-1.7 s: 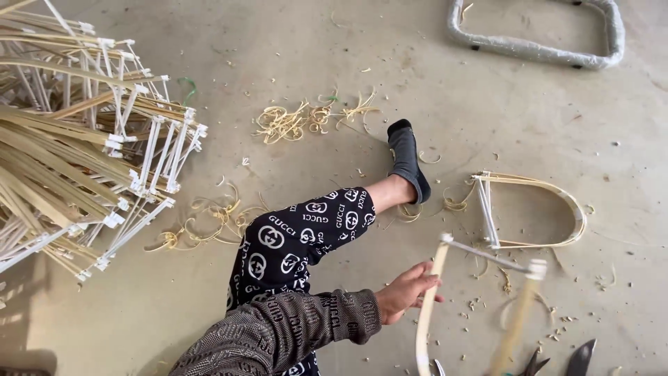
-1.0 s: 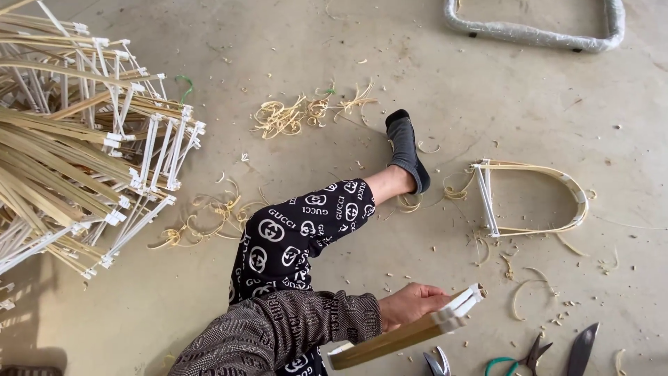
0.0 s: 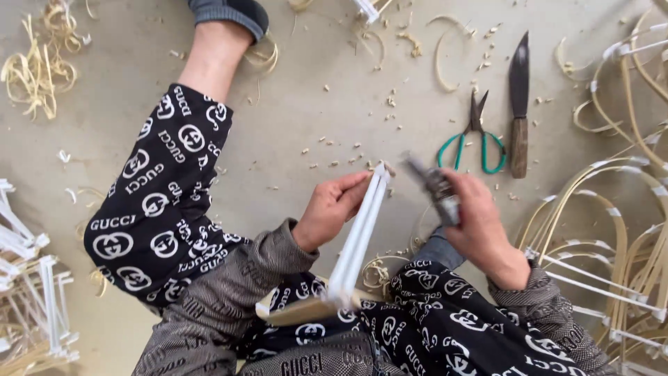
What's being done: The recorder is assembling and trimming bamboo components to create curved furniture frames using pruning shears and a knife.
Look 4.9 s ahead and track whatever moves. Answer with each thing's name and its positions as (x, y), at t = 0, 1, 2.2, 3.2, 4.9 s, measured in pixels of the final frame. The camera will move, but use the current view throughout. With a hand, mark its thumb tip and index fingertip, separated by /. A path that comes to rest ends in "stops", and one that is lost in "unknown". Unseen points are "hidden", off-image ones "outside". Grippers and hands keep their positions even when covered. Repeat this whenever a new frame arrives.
U-shaped bamboo frame with white crossbars: (339, 266) (351, 283) (355, 277) (400, 213) hidden
red-handled pruning shears: (440, 193) (500, 185) (410, 212) (465, 177) (458, 188)
left hand: (366, 185)/(378, 174) (375, 193)/(387, 181) (373, 202)/(387, 191) (370, 188)/(373, 144) unknown
right hand: (449, 207)/(444, 170) (454, 193)/(482, 158) (413, 217)/(411, 192) (453, 185)/(443, 171) (455, 228)/(453, 216)

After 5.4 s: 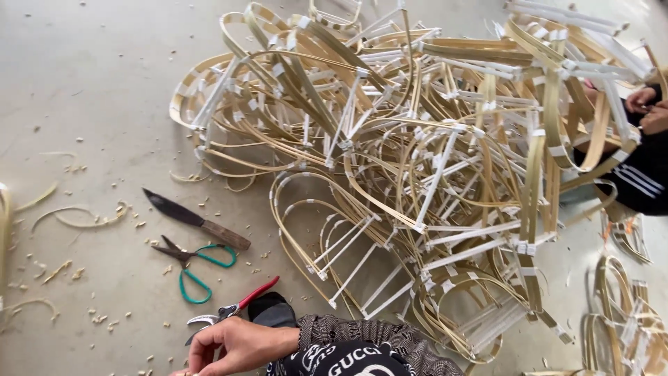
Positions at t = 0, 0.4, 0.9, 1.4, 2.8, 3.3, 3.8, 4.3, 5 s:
U-shaped bamboo frame with white crossbars: hidden outside outside outside hidden (179, 374) outside outside outside
right hand: outside/(204, 371) outside/(194, 373) (186, 367)/(188, 364) outside/(176, 370) unknown

